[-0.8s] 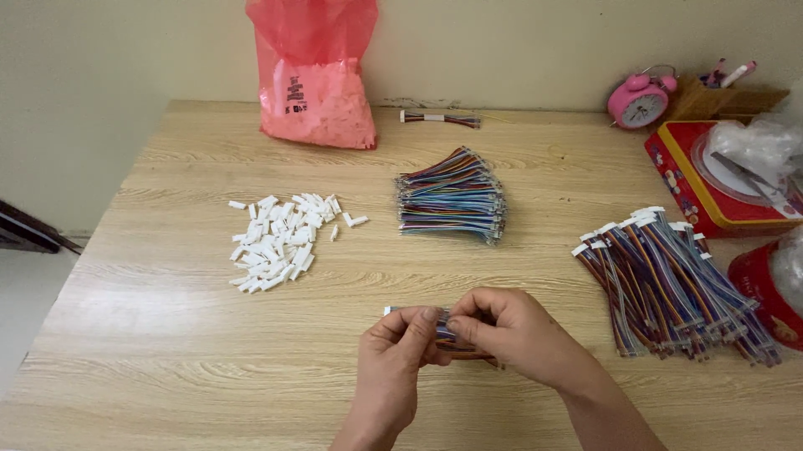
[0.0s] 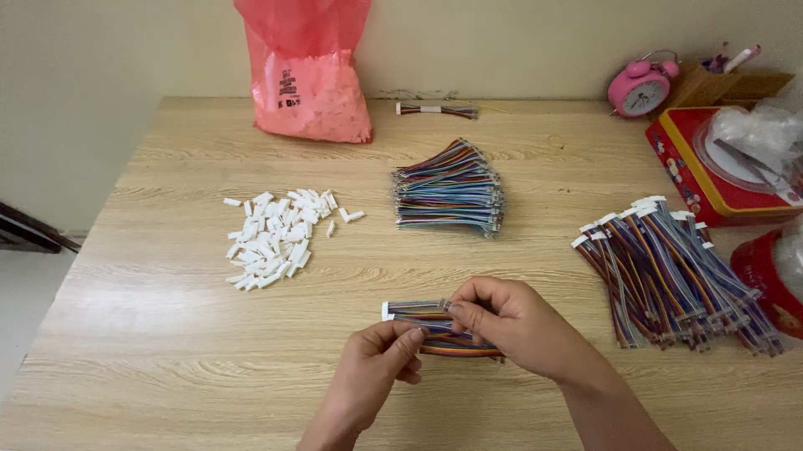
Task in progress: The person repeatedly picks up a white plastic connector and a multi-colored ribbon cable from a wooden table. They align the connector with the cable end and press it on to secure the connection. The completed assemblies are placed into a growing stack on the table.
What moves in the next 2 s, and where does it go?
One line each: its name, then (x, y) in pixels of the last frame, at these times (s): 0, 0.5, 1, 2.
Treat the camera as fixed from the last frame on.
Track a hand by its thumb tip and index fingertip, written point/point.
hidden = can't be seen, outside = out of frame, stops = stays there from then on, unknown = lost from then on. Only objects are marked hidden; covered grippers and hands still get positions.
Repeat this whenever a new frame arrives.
multi-colored ribbon cable: (462, 313) (448, 327) (448, 328) (456, 330)
left hand: (418, 332)/(427, 339) (405, 318)/(420, 331) stops
right hand: (456, 308)/(452, 317) (436, 330)/(445, 331) (433, 330)/(446, 336) (434, 328)/(446, 329)

